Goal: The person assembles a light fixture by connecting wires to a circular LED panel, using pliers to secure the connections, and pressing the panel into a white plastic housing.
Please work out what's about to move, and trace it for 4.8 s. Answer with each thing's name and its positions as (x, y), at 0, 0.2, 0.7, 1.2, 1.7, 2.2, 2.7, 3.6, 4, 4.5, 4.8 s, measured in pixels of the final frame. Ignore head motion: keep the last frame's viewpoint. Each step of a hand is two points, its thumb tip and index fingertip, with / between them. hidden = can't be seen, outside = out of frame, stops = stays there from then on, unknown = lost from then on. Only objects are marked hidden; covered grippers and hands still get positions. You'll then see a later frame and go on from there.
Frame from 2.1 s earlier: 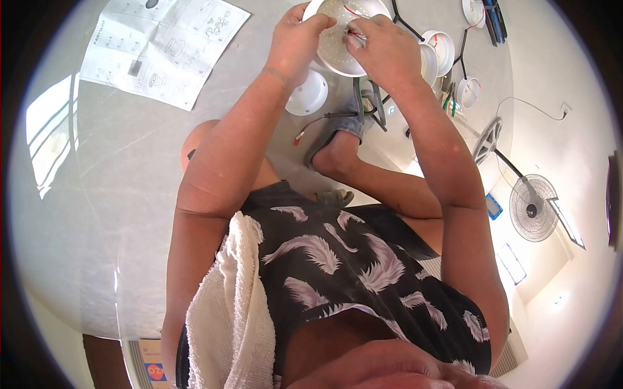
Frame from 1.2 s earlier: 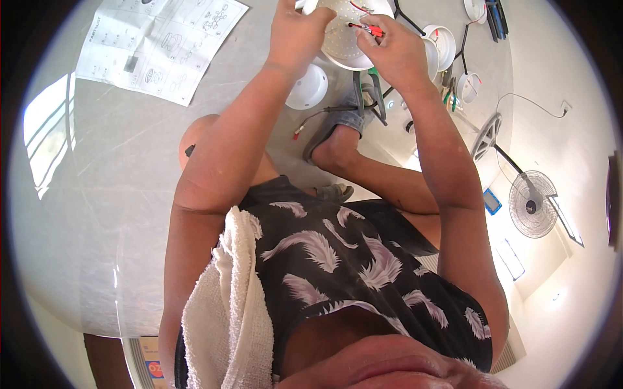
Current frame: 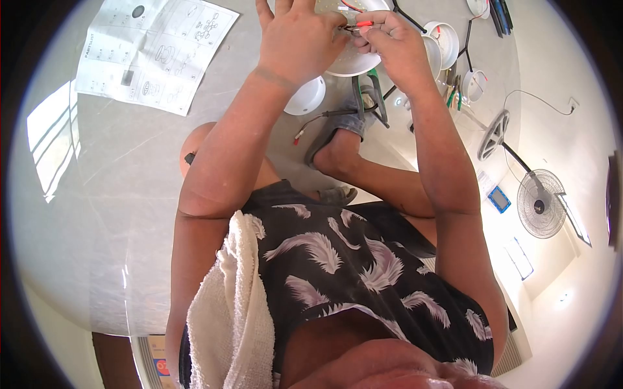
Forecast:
left hand: (338, 30)/(332, 22) (340, 26)/(330, 25) (335, 26)/(324, 22) (338, 31)/(332, 27) (334, 30)/(331, 22) (333, 28)/(328, 20) (337, 30)/(333, 18) (341, 32)/(336, 23) (341, 32)/(334, 23) (343, 30)/(348, 18) (342, 32)/(348, 21)
right hand: (365, 28)/(353, 18) (369, 28)/(360, 22) (369, 30)/(361, 23) (359, 30)/(353, 28) (362, 27)/(351, 23) (359, 29)/(345, 25) (363, 32)/(347, 25) (362, 31)/(344, 22) (361, 31)/(352, 24) (369, 37)/(361, 31) (356, 39)/(360, 32)

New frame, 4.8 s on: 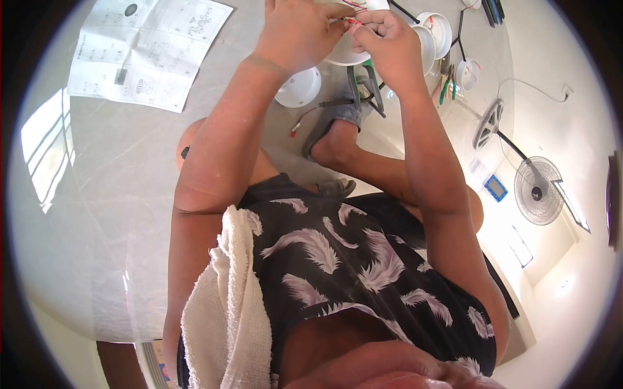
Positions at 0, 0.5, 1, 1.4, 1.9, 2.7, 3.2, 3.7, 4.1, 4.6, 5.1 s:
large round white LED lamp housing: (348, 26) (348, 26) (348, 26) (348, 26) (348, 26) (348, 26) (349, 19) (356, 18) (356, 19) (354, 19) (377, 15)
left hand: (338, 21)/(343, 10) (343, 18)/(347, 9) (338, 12)/(337, 3) (344, 19)/(344, 6) (346, 21)/(350, 9) (322, 15)/outside (308, 2)/outside outside (328, 25)/(333, 26) (341, 27)/(338, 17) (308, 1)/outside
right hand: (352, 28)/(355, 22) (356, 26)/(359, 11) (359, 21)/(358, 14) (357, 26)/(356, 18) (357, 30)/(362, 15) (422, 26)/(413, 33) (380, 26)/(369, 38) (393, 25)/(378, 33) (389, 28)/(375, 35) (385, 30)/(376, 40) (386, 30)/(376, 49)

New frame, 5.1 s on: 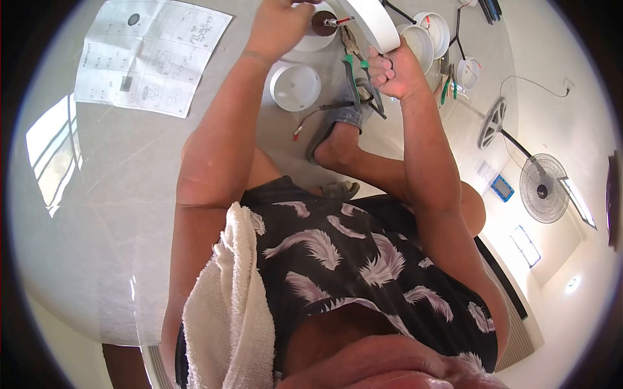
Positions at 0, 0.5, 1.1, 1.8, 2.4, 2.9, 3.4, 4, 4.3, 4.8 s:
large round white LED lamp housing: (371, 17) (372, 19) (355, 25) (357, 23) (349, 25) (343, 26) (343, 28) (346, 31) stops
left hand: (303, 7)/(318, 1) (344, 22)/(340, 18) (338, 26)/(340, 12) (338, 22)/(343, 20) (329, 6)/(333, 13) (321, 5)/(324, 5) (312, 5)/(323, 2) (321, 5)/(330, 3) (322, 5)/(330, 2) (327, 11)/(333, 5)
right hand: (381, 32)/(372, 51) (380, 37)/(372, 59) (379, 41)/(369, 55) (371, 29)/(361, 40) (357, 41)/(350, 44) (366, 38)/(368, 41) (363, 24)/(367, 19) (359, 22)/(366, 22) (352, 24)/(363, 23) (357, 27)/(363, 20)

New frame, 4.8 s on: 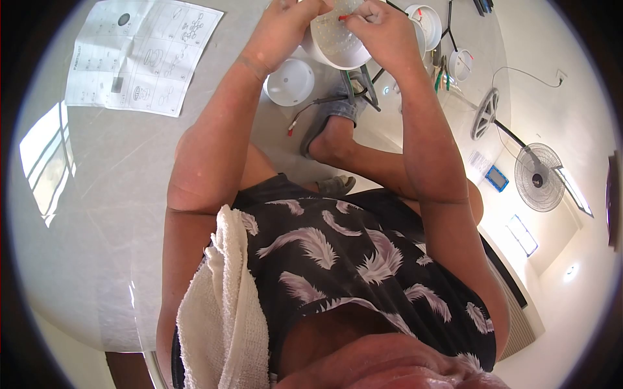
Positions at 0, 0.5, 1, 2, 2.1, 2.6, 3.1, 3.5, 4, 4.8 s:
left hand: (321, 4)/outside (336, 6)/outside (328, 7)/outside (326, 5)/outside (325, 2)/outside (321, 1)/outside (320, 1)/outside (320, 1)/outside (324, 3)/outside (328, 4)/outside

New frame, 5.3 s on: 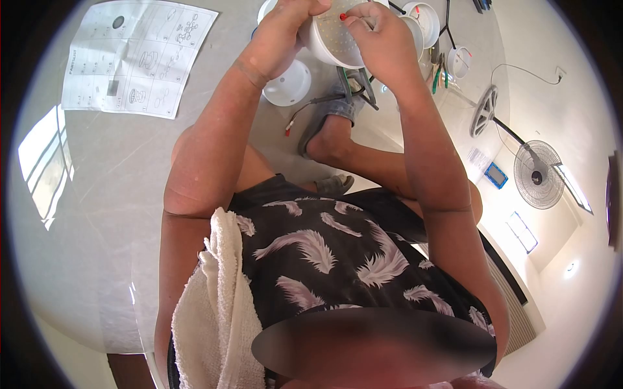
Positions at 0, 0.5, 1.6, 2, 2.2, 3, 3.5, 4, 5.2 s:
large round white LED lamp housing: (344, 26) (345, 28) (343, 29) (345, 26) (345, 26) (345, 30) (352, 23) (357, 24) outside
left hand: (323, 1)/outside (322, 1)/outside (314, 3)/outside (312, 4)/outside (307, 2)/outside (316, 10)/outside outside outside outside
right hand: (354, 20)/(352, 16) (358, 19)/(358, 15) (353, 17)/(359, 14) (353, 18)/(363, 10) (354, 21)/(363, 16) (353, 19)/(363, 24) (397, 18)/(399, 28) (389, 28)/(375, 33) outside/(358, 0)

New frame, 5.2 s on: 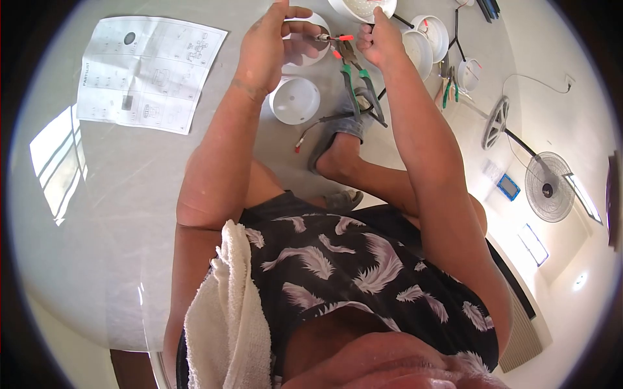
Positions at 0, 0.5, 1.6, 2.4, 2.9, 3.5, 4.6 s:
large round white LED lamp housing: (363, 5) (339, 1) outside outside outside outside outside
left hand: (276, 0)/(305, 15) (219, 1)/(227, 3) unknown
right hand: (375, 9)/(366, 16) (355, 3)/(348, 15) (356, 1)/(358, 25) (327, 124)/(338, 129) (315, 154)/(323, 151) (312, 152)/(321, 148) (312, 150)/(321, 145)

